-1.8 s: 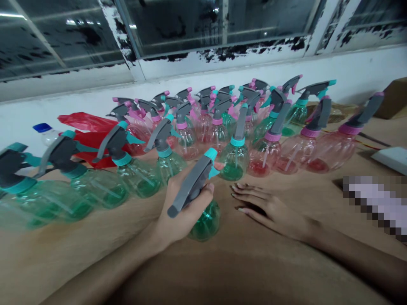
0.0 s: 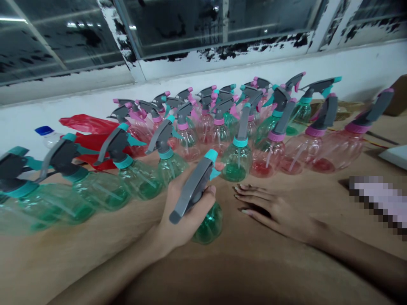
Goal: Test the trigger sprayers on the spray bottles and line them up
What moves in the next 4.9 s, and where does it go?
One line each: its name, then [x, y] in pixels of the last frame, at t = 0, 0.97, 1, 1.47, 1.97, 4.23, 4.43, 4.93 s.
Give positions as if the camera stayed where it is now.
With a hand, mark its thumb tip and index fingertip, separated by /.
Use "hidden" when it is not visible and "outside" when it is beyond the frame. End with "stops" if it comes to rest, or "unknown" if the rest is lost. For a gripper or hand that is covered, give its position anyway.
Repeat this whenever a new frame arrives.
right hand: [247, 214]/[235, 201] [248, 215]/[234, 200] [248, 215]/[234, 200] [248, 214]/[235, 199] [248, 215]/[235, 200] [248, 214]/[235, 200] [246, 217]/[233, 200] [192, 239]/[199, 197]

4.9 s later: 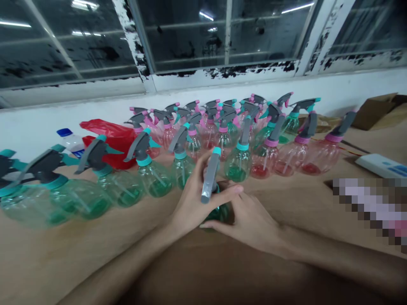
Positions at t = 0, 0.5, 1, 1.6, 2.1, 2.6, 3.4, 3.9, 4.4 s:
green spray bottle with grey and teal trigger: [214, 188] [214, 167] [212, 158] [214, 154] stops
green spray bottle with grey and teal trigger: [242, 152] [242, 152] [242, 152] [241, 151] [244, 163] [241, 203] [236, 202] [236, 201] [232, 193]
left hand: [238, 189]/[218, 153] [193, 223]/[195, 206] [206, 218]/[212, 207] [228, 198]/[234, 193] [238, 184]/[236, 178] [273, 203]/[255, 169] [244, 197]/[258, 176] [246, 192]/[257, 187] [242, 183]/[248, 166]
right hand: [207, 222]/[211, 190] [205, 185]/[218, 163] [204, 174]/[220, 152] [239, 164]/[247, 143] [240, 178]/[248, 162] [231, 249]/[227, 202] [251, 225]/[240, 198] [249, 222]/[239, 199] [249, 219]/[240, 204]

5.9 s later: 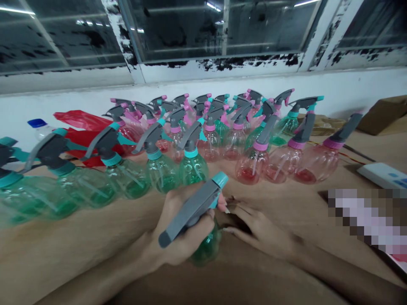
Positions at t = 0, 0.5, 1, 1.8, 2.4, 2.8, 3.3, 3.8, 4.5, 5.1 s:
green spray bottle with grey and teal trigger: [200, 219] [202, 215] [201, 214] [202, 214] [202, 213] [202, 214] [197, 206] [199, 207] stops
left hand: [214, 210]/[226, 211] [214, 207]/[227, 186] [216, 207]/[229, 186] [215, 208]/[229, 184] [216, 208]/[230, 186] [215, 207]/[226, 188] [211, 193]/[218, 178] [211, 201]/[219, 171] [212, 207]/[228, 177] [211, 204]/[222, 185]

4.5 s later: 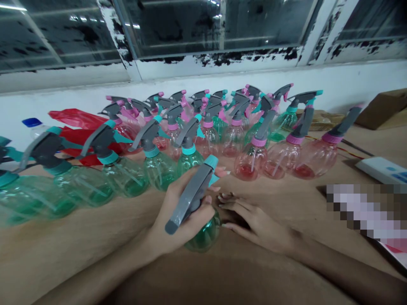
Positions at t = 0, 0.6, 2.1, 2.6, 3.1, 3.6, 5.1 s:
left hand: [210, 204]/[225, 173] [208, 200]/[219, 182] [211, 195]/[215, 196] [211, 195]/[215, 196] [210, 195]/[216, 188] [210, 195]/[216, 198] [209, 190]/[213, 193]

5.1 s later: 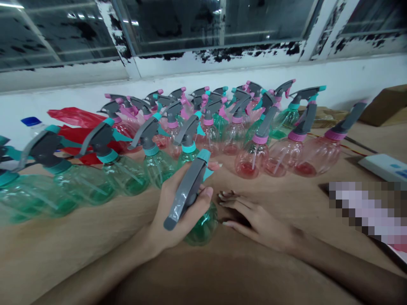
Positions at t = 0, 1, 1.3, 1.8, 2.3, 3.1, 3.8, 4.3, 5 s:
green spray bottle with grey and teal trigger: [195, 200] [196, 200] [200, 196] [231, 163] [222, 156] [223, 148] stops
pink spray bottle with grey and pink trigger: [258, 146] [258, 146] [258, 146] [258, 146] [258, 146] [256, 145] [264, 163] [237, 207] [196, 204]
left hand: [209, 188]/[214, 191] [210, 185]/[218, 169] [214, 179]/[219, 167] [247, 148]/[244, 135] [214, 192]/[213, 165] [218, 192]/[221, 183] [248, 183]/[246, 174] [270, 205]/[266, 173] [207, 191]/[215, 184]
right hand: [229, 225]/[219, 204] [228, 226]/[219, 205] [228, 232]/[221, 200] [227, 193]/[235, 169] [223, 173]/[231, 158] [258, 158]/[263, 152] [258, 176]/[271, 158] [215, 256]/[224, 212] [217, 237]/[214, 196]

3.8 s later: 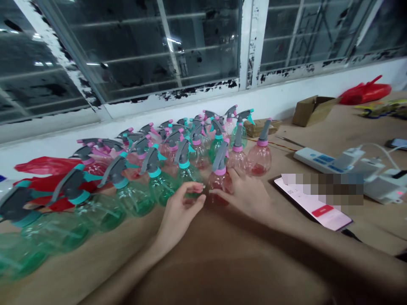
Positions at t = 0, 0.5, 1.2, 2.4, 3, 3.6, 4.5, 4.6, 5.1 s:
pink spray bottle with grey and pink trigger: [220, 176] [193, 218] [163, 223] [161, 220] [162, 219] [162, 219] [159, 223] [157, 224] [161, 219]
left hand: [204, 196]/[203, 189] [208, 209]/[206, 186] [169, 210]/[175, 203] [165, 211]/[168, 206] [168, 207]/[168, 211] [168, 206]/[168, 209] [166, 212]/[170, 212] [166, 214]/[170, 214] [168, 205]/[170, 207]
right hand: [214, 188]/[224, 171] [178, 263]/[189, 224] [188, 250]/[184, 213] [196, 249]/[191, 219] [198, 241]/[190, 223] unknown

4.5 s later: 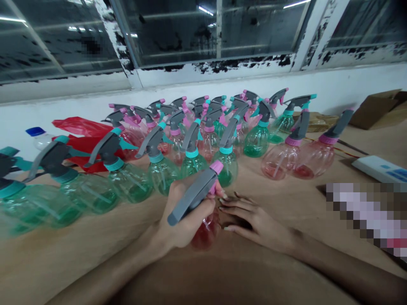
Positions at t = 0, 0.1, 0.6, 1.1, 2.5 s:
left hand: [211, 196]/[218, 198] [212, 199]/[219, 201] [211, 189]/[214, 192] stops

